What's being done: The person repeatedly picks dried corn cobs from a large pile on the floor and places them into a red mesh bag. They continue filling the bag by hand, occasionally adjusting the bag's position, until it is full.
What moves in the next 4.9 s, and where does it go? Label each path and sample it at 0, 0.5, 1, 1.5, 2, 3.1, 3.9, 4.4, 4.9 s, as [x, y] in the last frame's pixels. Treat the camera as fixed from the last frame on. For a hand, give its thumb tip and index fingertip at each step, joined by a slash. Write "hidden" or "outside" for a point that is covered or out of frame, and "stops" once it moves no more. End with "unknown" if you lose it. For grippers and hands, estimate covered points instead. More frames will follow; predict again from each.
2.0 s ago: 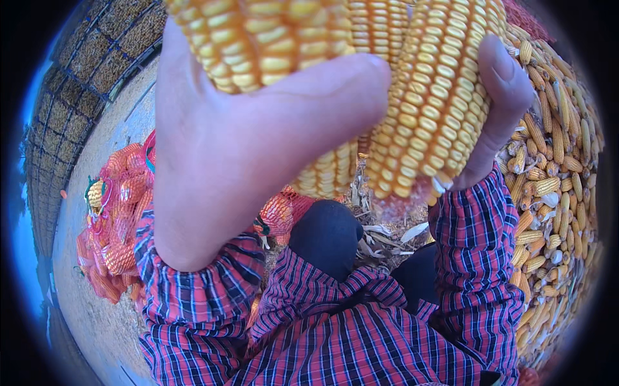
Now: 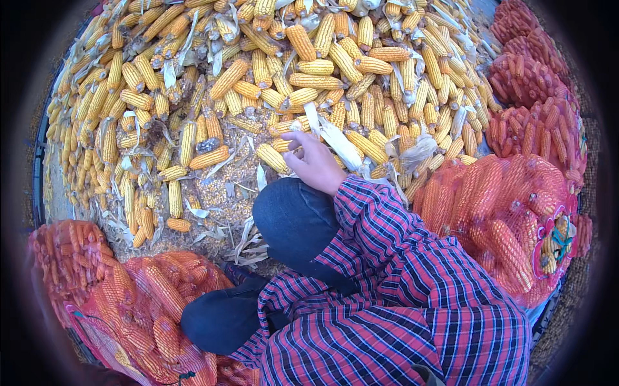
red mesh bag with green drawstring: [155, 314] [155, 314] [155, 314] [155, 314] [155, 314] [155, 314] [155, 314] [188, 294] [171, 294]
corn cob in white husk: [340, 145] [335, 144] [342, 145] [314, 187] [334, 161] [189, 11] [134, 359] [148, 385] outside
bunch of yellow corn cobs: [290, 128] [290, 128] [312, 134] [308, 149] [317, 148] [98, 97] [146, 341] [140, 354] [140, 355]
left hand: [54, 235]/[53, 221] [297, 147]/[290, 131] [309, 149]/[305, 123] [299, 157]/[292, 144] [311, 147]/[309, 149] [99, 195]/[70, 159] [172, 359]/[152, 367] [146, 359]/[137, 359] [105, 366]/[113, 362]
right hand: [286, 159]/[287, 138] [340, 168]/[351, 152] [338, 166]/[348, 155] [332, 201]/[327, 184] [334, 164]/[332, 162] [257, 34]/[201, 48] [155, 327]/[129, 314] [163, 346]/[137, 350] [159, 357]/[136, 354]

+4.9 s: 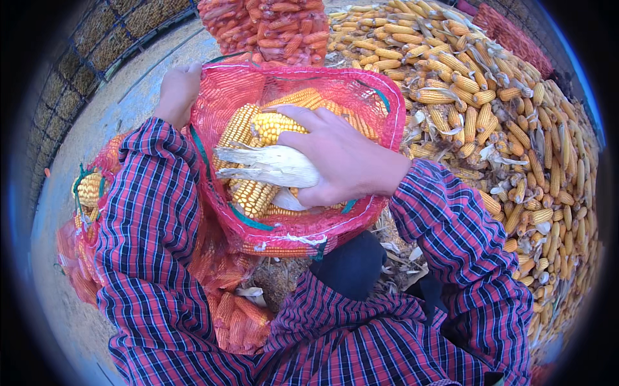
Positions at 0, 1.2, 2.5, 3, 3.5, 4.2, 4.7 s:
red mesh bag with green drawstring: [295, 169] [302, 159] stops
corn cob in white husk: [276, 166] [279, 96] hidden hidden hidden hidden hidden
bunch of yellow corn cobs: [261, 140] [272, 147] stops
bunch of yellow corn cobs: hidden hidden [471, 253] [431, 248] [475, 217] [477, 212] [474, 216]
left hand: [200, 62]/[204, 77] [217, 42]/[222, 54] [454, 236]/[452, 224] [424, 257]/[416, 245] [465, 217]/[470, 200] [468, 200]/[461, 198] [473, 205]/[464, 204]
right hand: [303, 189]/[283, 143] [296, 109]/[282, 82] [472, 280]/[477, 277] [443, 274]/[452, 268] [455, 238]/[462, 240] [475, 219]/[474, 219] [478, 236]/[466, 231]

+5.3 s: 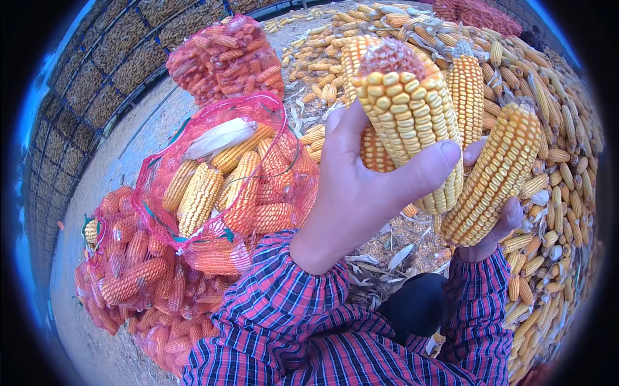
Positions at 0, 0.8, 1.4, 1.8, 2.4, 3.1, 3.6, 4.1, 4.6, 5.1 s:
red mesh bag with green drawstring: [232, 183] [232, 183] [261, 204] [257, 198] [262, 198] [221, 198] [237, 197] [295, 176] stops
bunch of yellow corn cobs: [435, 140] [217, 173] [247, 175] [254, 183] [181, 186] [182, 170] [189, 181] hidden hidden hidden
left hand: [446, 148]/[406, 95] [223, 188]/[205, 146] [249, 195]/[259, 145] [265, 214]/[268, 171] [188, 197]/[184, 171] [109, 171]/[113, 174] [108, 179]/[113, 179] unknown
right hand: [526, 196]/[473, 146] [236, 171]/[264, 130] [279, 245]/[295, 231] [274, 234]/[254, 227] [236, 244]/[243, 213] [195, 183]/[182, 157] [203, 170]/[196, 148] [481, 232]/[480, 222] [434, 325]/[448, 324] [440, 324]/[465, 316]

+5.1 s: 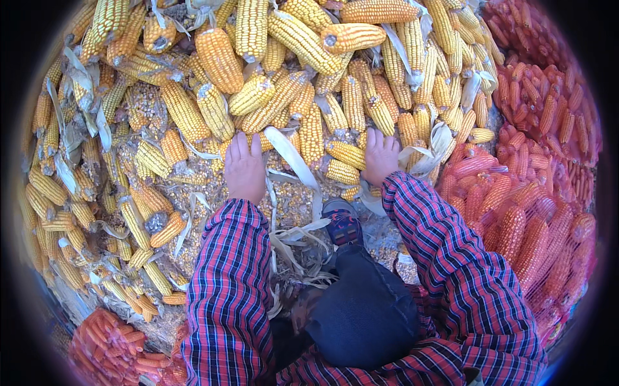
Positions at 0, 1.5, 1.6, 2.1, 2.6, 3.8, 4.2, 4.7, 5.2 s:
bunch of yellow corn cobs: [356, 152] [342, 158] [351, 162] hidden hidden outside outside outside hidden
left hand: [256, 156]/[254, 135] [341, 188]/[321, 159] [350, 206]/[324, 164] unknown
right hand: [365, 168]/[371, 128] [375, 175]/[350, 162] [390, 183]/[359, 163] unknown

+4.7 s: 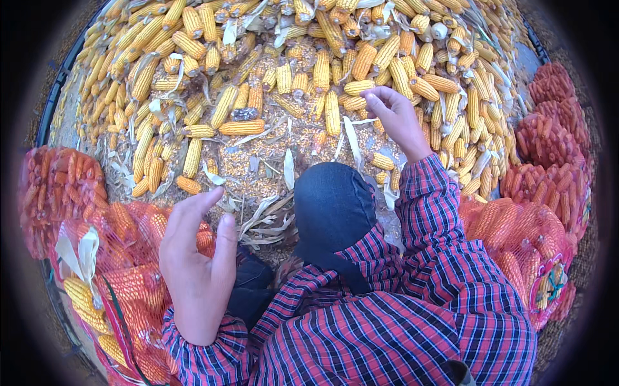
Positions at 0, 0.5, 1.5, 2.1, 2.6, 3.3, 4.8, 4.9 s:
red mesh bag with green drawstring: [126, 285] [126, 285] [126, 285] [126, 285] [126, 285] [126, 285] [160, 275] [162, 273]
bunch of yellow corn cobs: hidden [377, 167] [398, 173] [389, 145] [375, 117] [272, 137] hidden hidden
left hand: [225, 225]/[217, 201] [318, 164]/[312, 159] [323, 133]/[307, 129] [381, 160]/[372, 152] [367, 132]/[374, 136] [292, 144]/[319, 146] [188, 334]/[194, 341] [194, 336]/[201, 343]
right hand: [365, 100]/[361, 100] [381, 184]/[376, 160] [390, 188]/[400, 179] [392, 162]/[394, 155] [385, 148]/[385, 145] [339, 200]/[343, 193] [136, 194]/[129, 171] [140, 190]/[134, 169]

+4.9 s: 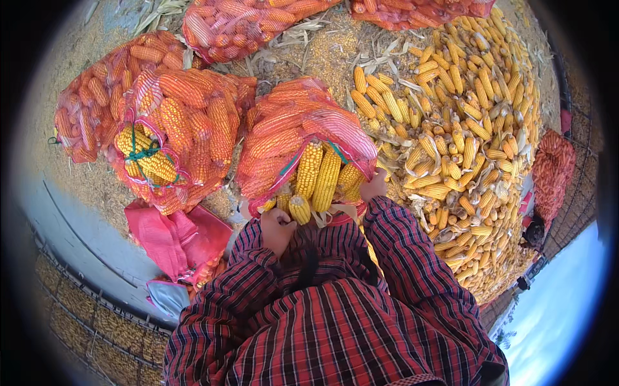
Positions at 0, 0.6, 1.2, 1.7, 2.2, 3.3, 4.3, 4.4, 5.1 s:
red mesh bag with green drawstring: [305, 150] [306, 152] [305, 146] [306, 145] [315, 137] [315, 135] [316, 137] [307, 136] [307, 131]
left hand: [295, 227]/[284, 220] [250, 208]/[255, 206] [244, 209]/[245, 204] [254, 207]/[256, 204] [271, 211]/[256, 209] [278, 217]/[287, 226] [270, 222]/[280, 228] [258, 203]/[265, 212] [242, 206]/[240, 202]
right hand: [363, 183]/[376, 171] [375, 184]/[375, 179] [389, 164]/[380, 155] [359, 133]/[375, 104] [379, 93]/[373, 83] [388, 116]/[387, 116] [384, 111]/[378, 111] [364, 105]/[369, 104] [282, 172]/[268, 143]

